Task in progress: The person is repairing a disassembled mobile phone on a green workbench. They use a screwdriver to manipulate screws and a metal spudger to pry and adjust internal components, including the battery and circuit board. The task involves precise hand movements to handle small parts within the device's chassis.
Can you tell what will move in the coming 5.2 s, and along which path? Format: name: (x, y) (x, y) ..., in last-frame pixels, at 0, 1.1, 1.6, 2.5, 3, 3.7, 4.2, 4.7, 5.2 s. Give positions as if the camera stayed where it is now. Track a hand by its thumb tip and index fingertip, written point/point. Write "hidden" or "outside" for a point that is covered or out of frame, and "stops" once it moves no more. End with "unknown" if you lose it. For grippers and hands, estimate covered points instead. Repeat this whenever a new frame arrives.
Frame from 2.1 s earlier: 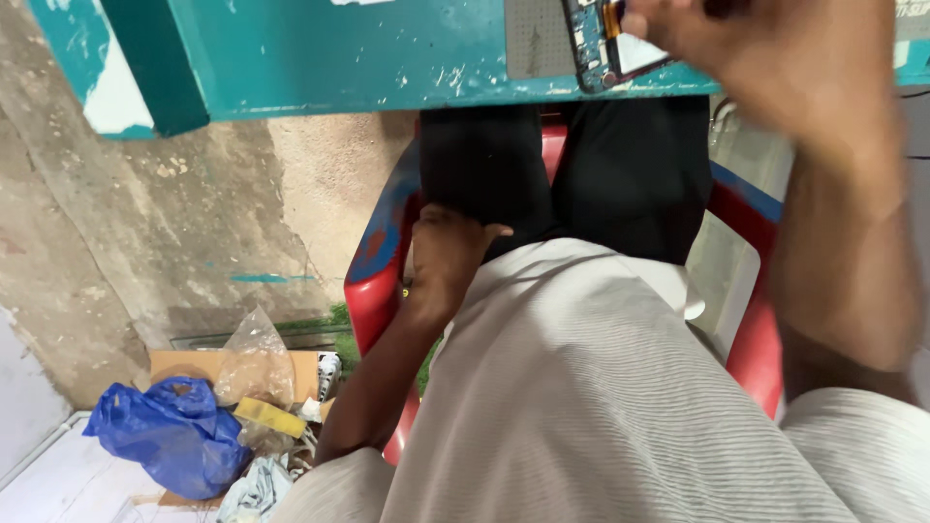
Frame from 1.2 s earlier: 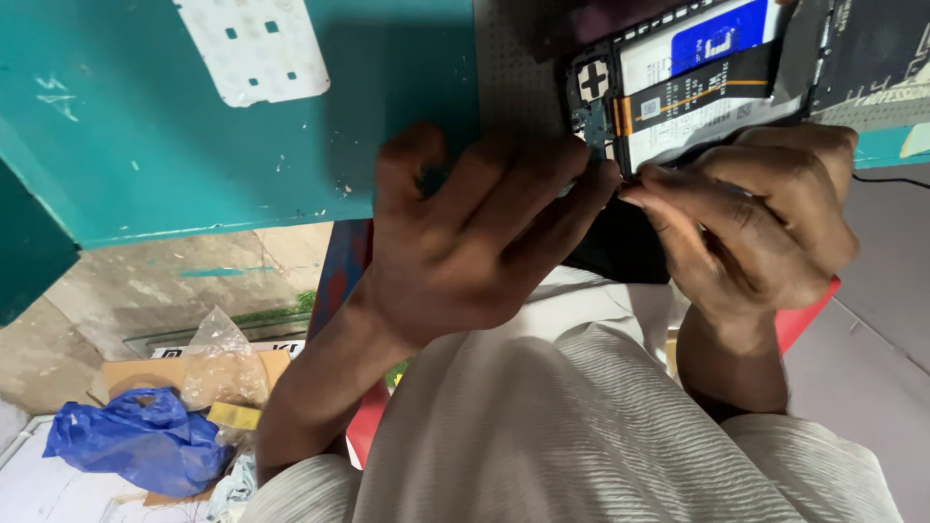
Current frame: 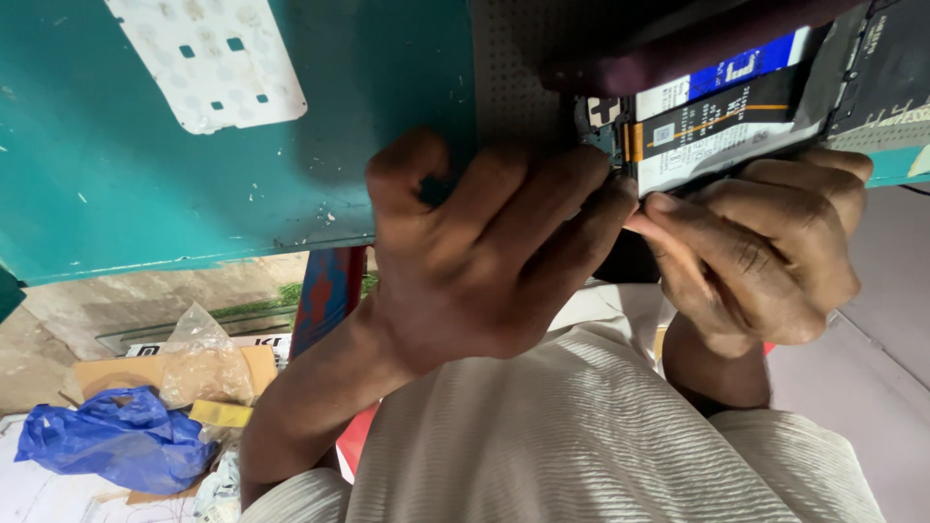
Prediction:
left hand: (599, 221)/(622, 173) (595, 226)/(614, 197) (561, 218)/(586, 189) (589, 207)/(605, 192) (578, 207)/(601, 189) (572, 210)/(595, 186) (594, 209)/(609, 177) (583, 199)/(596, 174) (573, 217)/(603, 190)
right hand: (618, 237)/(656, 207) (631, 219)/(640, 211) (626, 219)/(652, 207) (639, 232)/(656, 217) (628, 238)/(661, 215) (631, 232)/(657, 219) (637, 221)/(646, 223) (642, 228)/(641, 227) (623, 220)/(647, 217)

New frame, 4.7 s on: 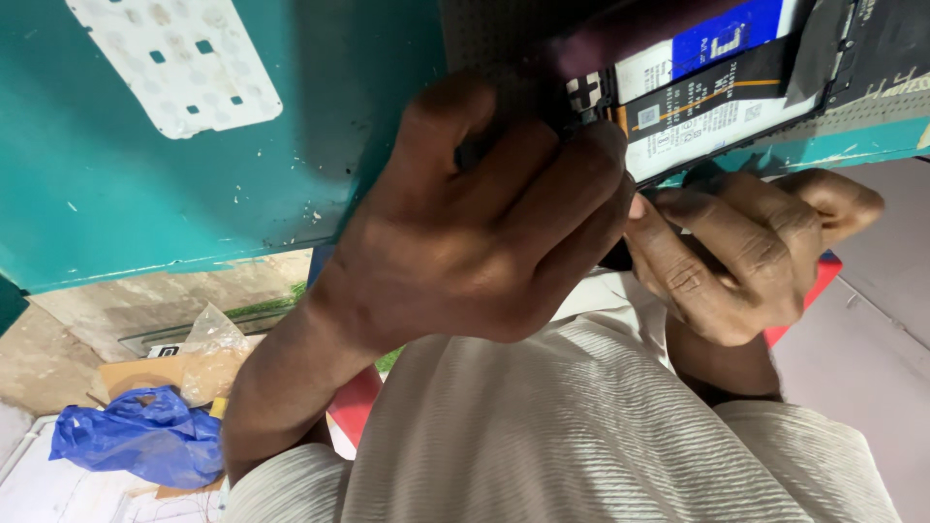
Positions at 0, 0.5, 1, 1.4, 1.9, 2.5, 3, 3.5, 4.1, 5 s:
opened smartphone with exposed battery: (700, 86) (703, 82) (695, 86) (706, 81) (698, 85) (699, 84) (699, 89) (712, 82) (731, 77) (723, 104)
left hand: (558, 184)/(572, 157) (548, 203)/(578, 173) (552, 203)/(562, 191) (548, 197)/(563, 181) (567, 195)/(553, 181) (538, 205)/(583, 169) (574, 213)/(594, 175) (569, 205)/(599, 181) (586, 211)/(622, 180) (608, 243)/(618, 197)
right hand: (633, 211)/(630, 210) (613, 204)/(634, 200) (615, 223)/(648, 206) (618, 218)/(634, 210) (611, 210)/(632, 214) (604, 223)/(627, 211) (604, 222)/(637, 201) (627, 206)/(661, 189) (703, 200)/(743, 193) unknown

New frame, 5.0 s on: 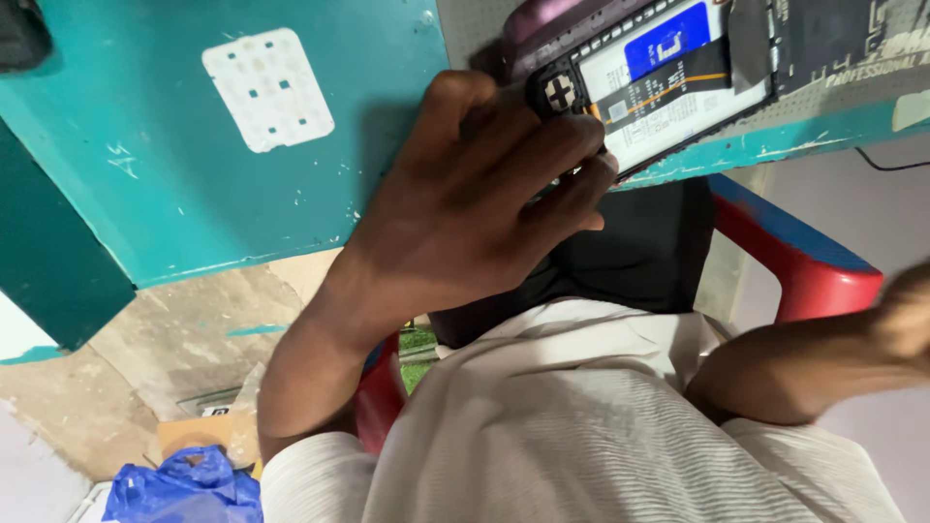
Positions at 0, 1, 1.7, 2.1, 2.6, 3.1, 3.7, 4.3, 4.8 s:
metal tweezers: hidden (738, 304) (719, 311) (694, 289) (690, 289) (693, 289) (692, 290) stops
left hand: (586, 209)/(586, 164) (522, 202)/(551, 173) (525, 201)/(549, 175) (533, 199)/(555, 171) (522, 200)/(557, 156) (537, 200)/(560, 157) (541, 188)/(564, 157) (542, 192)/(565, 162) (547, 199)/(570, 163)

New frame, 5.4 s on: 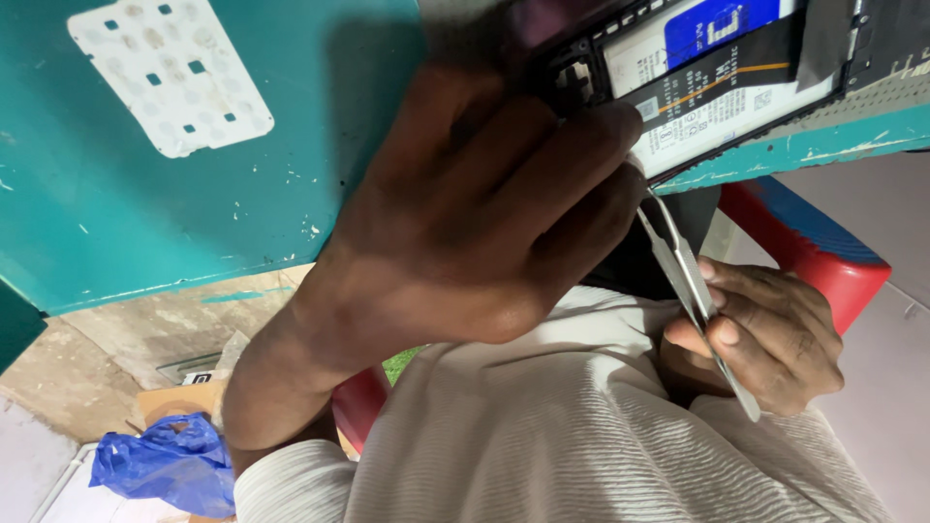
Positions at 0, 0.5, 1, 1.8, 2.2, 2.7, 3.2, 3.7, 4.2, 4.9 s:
opened smartphone with exposed battery: (695, 71) (688, 73) (688, 77) (684, 78) (681, 78) (681, 81) (675, 90) (674, 99) (661, 113) (643, 102)
metal tweezers: (699, 302) (702, 301) (707, 299) (708, 298) (704, 299) (703, 299) outside (748, 328) (763, 399) (708, 372)
left hand: (536, 217)/(580, 172) (543, 204)/(575, 156) (540, 212)/(573, 175) (540, 207)/(566, 173) (537, 213)/(562, 175) (535, 213)/(562, 173) (526, 216)/(554, 185) (528, 221)/(549, 186) (532, 219)/(554, 184) (530, 217)/(550, 177)
right hand: (667, 337)/(720, 320) (669, 336)/(722, 321) (674, 335)/(724, 322) (677, 341)/(730, 322) (675, 340)/(722, 322) (679, 344)/(727, 323) outside (795, 375)/(751, 307) (779, 461)/(768, 399) (681, 369)/(749, 379)

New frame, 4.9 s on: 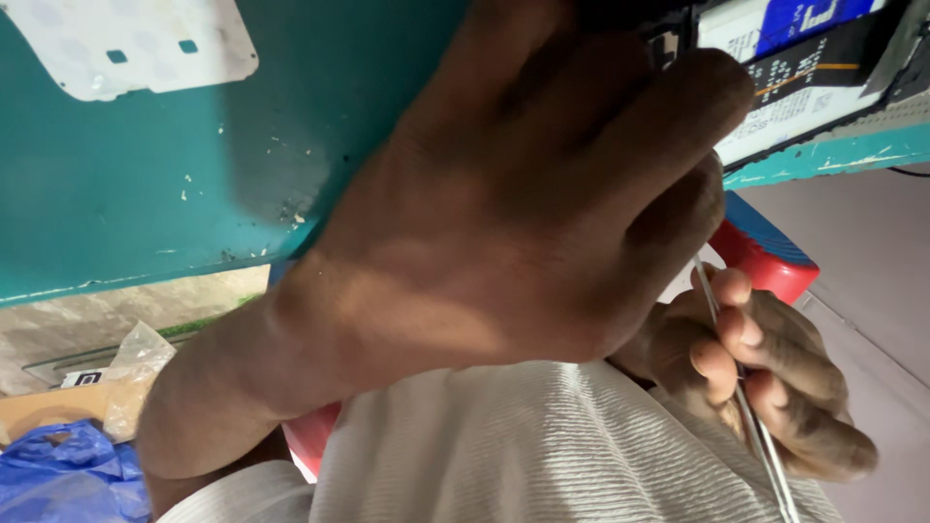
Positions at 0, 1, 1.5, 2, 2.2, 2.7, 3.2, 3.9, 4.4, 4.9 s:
opened smartphone with exposed battery: (777, 62) (780, 63) (778, 64) (781, 62) (782, 62) (783, 61) (789, 59) (805, 70) (829, 59) (848, 53)
metal tweezers: (737, 375) (736, 377) (738, 380) (739, 378) (748, 378) (746, 380) (748, 381) (752, 381) (748, 364) (752, 347)
left hand: (590, 199)/(629, 151) (588, 206)/(629, 156) (580, 208)/(621, 155) (580, 213)/(618, 158) (579, 212)/(617, 157) (573, 220)/(612, 161) (571, 224)/(611, 166) (555, 240)/(593, 185) (553, 264)/(600, 212) (566, 265)/(636, 193)
right hand: (706, 372)/(781, 383) (702, 363)/(766, 376) (718, 363)/(772, 374) (726, 364)/(780, 377) (725, 365)/(779, 376) (735, 373)/(782, 376) (738, 361)/(788, 373) (756, 345)/(800, 368) (731, 342)/(781, 346) (713, 337)/(787, 340)

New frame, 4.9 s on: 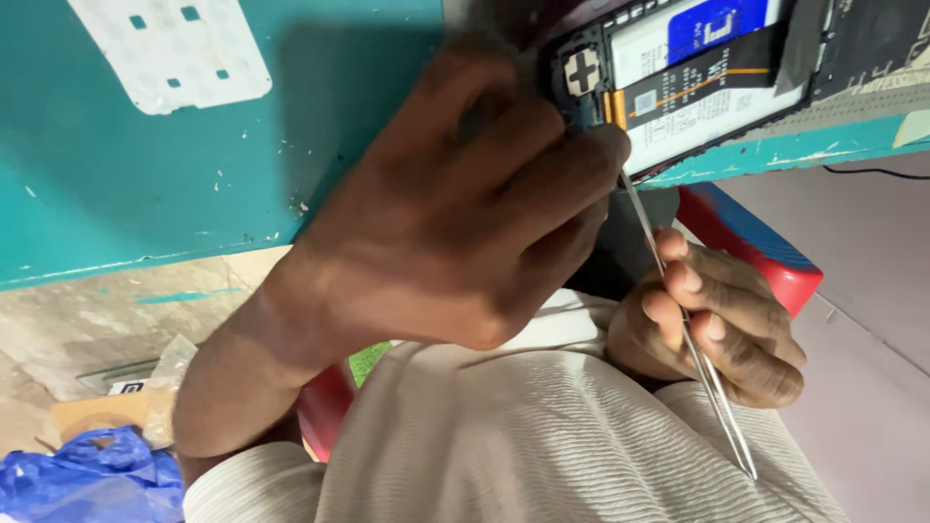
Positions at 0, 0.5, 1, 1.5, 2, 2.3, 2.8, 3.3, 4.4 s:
metal tweezers: (689, 323) (728, 357) (705, 336) (830, 337) (744, 315) (692, 321) (677, 318) (688, 313) (690, 314)
left hand: (510, 243)/(555, 181) (520, 229)/(561, 180) (512, 235)/(560, 191) (512, 222)/(561, 181) (498, 250)/(547, 199) (499, 258)/(538, 207) (496, 259)/(537, 201) (497, 250)/(534, 204) (513, 251)/(552, 203)
right hand: (658, 316)/(715, 314) (693, 334)/(765, 343) (671, 313)/(730, 322) (760, 384)/(842, 356) (719, 336)/(781, 311) (660, 315)/(695, 300) (649, 306)/(679, 290) (662, 291)/(689, 278) (667, 290)/(697, 285)

